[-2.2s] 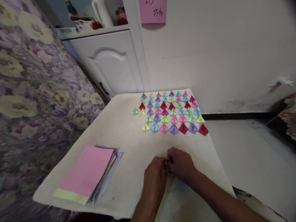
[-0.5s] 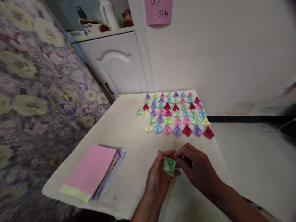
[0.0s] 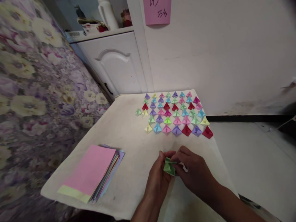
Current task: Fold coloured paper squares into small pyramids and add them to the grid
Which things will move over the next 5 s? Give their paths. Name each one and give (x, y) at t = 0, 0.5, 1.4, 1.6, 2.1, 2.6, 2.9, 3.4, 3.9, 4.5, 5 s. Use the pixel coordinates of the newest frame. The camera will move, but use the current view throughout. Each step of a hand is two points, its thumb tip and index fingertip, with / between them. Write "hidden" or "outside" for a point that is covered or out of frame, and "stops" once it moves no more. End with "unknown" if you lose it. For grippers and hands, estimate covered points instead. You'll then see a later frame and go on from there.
left hand: (162, 152)/(174, 153) (165, 154)/(175, 155) (177, 165)/(180, 159) (178, 170)/(181, 158) (176, 174)/(180, 158) (175, 174)/(179, 156) (174, 173)/(177, 154) (174, 172)/(176, 153) (174, 170)/(173, 150) (175, 169)/(172, 149) (173, 171)/(172, 149)

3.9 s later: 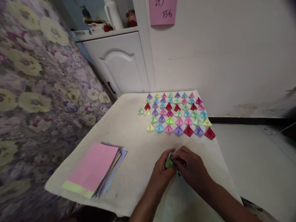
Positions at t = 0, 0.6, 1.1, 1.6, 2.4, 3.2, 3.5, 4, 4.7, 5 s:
light green paper pyramid: (170, 162) (171, 162) (171, 163) (171, 163) (173, 163) (173, 164) (175, 165) (176, 169) stops
left hand: (177, 170)/(176, 150) (177, 168)/(175, 149) (175, 170)/(175, 149) (177, 170)/(176, 149) (181, 174)/(180, 148) (174, 170)/(175, 149) (178, 173)/(180, 151) (179, 177)/(183, 153) (177, 174)/(178, 152) (178, 173)/(181, 153)
right hand: (179, 161)/(174, 163) (179, 160)/(177, 160) (177, 160)/(176, 160) (178, 160)/(177, 161) (177, 160)/(174, 157) (177, 159)/(175, 157) (179, 161)/(175, 160) (178, 165)/(174, 164) (176, 161)/(177, 164) (177, 161)/(178, 164)

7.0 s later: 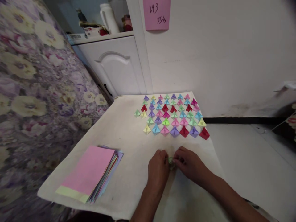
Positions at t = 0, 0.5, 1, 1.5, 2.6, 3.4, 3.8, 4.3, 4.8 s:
light green paper pyramid: (171, 162) (169, 161) (169, 164) (169, 165) (167, 167) (168, 167) (165, 163) (164, 161) (165, 164)
left hand: (166, 160)/(168, 162) (164, 162)/(168, 163) (162, 163)/(166, 165) (161, 163)/(167, 165) (161, 161)/(164, 165) (162, 161)/(165, 166) (158, 159)/(159, 165) (157, 160)/(159, 166) (158, 164)/(160, 169)
right hand: (176, 162)/(177, 162) (174, 158)/(171, 159) (173, 158)/(171, 160) (170, 161)/(169, 161) (167, 161)/(168, 162) (167, 161)/(168, 163) (171, 158)/(170, 157) (174, 161)/(169, 156) (174, 161)/(172, 164)

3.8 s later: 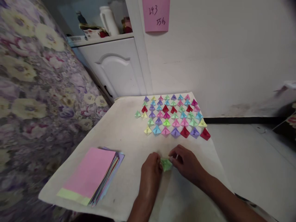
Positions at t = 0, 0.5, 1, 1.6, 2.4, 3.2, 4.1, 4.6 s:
light green paper pyramid: (166, 164) (166, 162) (167, 165) (168, 164) (167, 165) (166, 162) (139, 125) (141, 123)
left hand: (159, 160)/(160, 167) (158, 161)/(160, 167) (159, 165)/(161, 170) (159, 166)/(162, 166) (158, 166)/(166, 164) (159, 166)/(163, 170) (134, 129)/(137, 129) (137, 127)/(138, 124)
right hand: (172, 159)/(171, 158) (175, 162)/(170, 157) (176, 162)/(174, 166) (176, 163)/(169, 161) (183, 159)/(177, 156) (183, 158)/(178, 156) (180, 160)/(176, 160) (180, 160)/(176, 160)

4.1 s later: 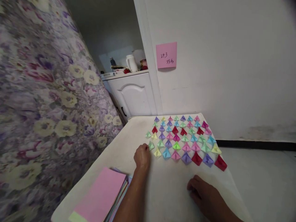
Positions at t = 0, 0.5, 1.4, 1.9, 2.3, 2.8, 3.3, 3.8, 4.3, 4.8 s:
pink paper square: (102, 196) (102, 196) (102, 196) (102, 196) (101, 196) (102, 196) (102, 195) (97, 197) (126, 185) (168, 200)
left hand: (147, 150)/(149, 149) (149, 148)/(150, 144) (141, 184)/(145, 187) (110, 201)/(111, 196) (111, 214)/(110, 202) (111, 215)/(110, 203) (110, 212)/(110, 205) (104, 209)/(108, 207) (129, 212)/(134, 208) outside
right hand: (196, 193)/(190, 192) (195, 193)/(190, 192) (193, 191)/(192, 195) (191, 193)/(192, 197) (189, 196)/(193, 200) (190, 196)/(193, 199) (189, 196)/(192, 199) (189, 196)/(192, 200) (190, 195)/(193, 199) (198, 199)/(192, 196)

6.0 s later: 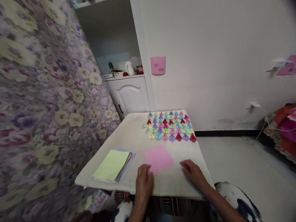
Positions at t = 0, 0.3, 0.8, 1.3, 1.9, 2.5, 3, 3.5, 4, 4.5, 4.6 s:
left hand: (150, 174)/(151, 167) (147, 163)/(146, 157) (150, 159)/(151, 156) (164, 176)/(165, 163) (158, 175)/(162, 167) (150, 170)/(156, 164) (148, 167)/(153, 166) (148, 171)/(152, 166) (149, 162)/(148, 167) (149, 159)/(148, 164) (149, 159)/(148, 164)
right hand: (185, 169)/(181, 165) (175, 157)/(173, 155) (173, 160)/(170, 155) (172, 162)/(170, 163) (172, 162)/(170, 165) (176, 162)/(169, 158) (176, 164)/(169, 163) (174, 163)/(170, 164) (172, 161)/(173, 163) (172, 159)/(174, 161) (172, 159)/(173, 161)

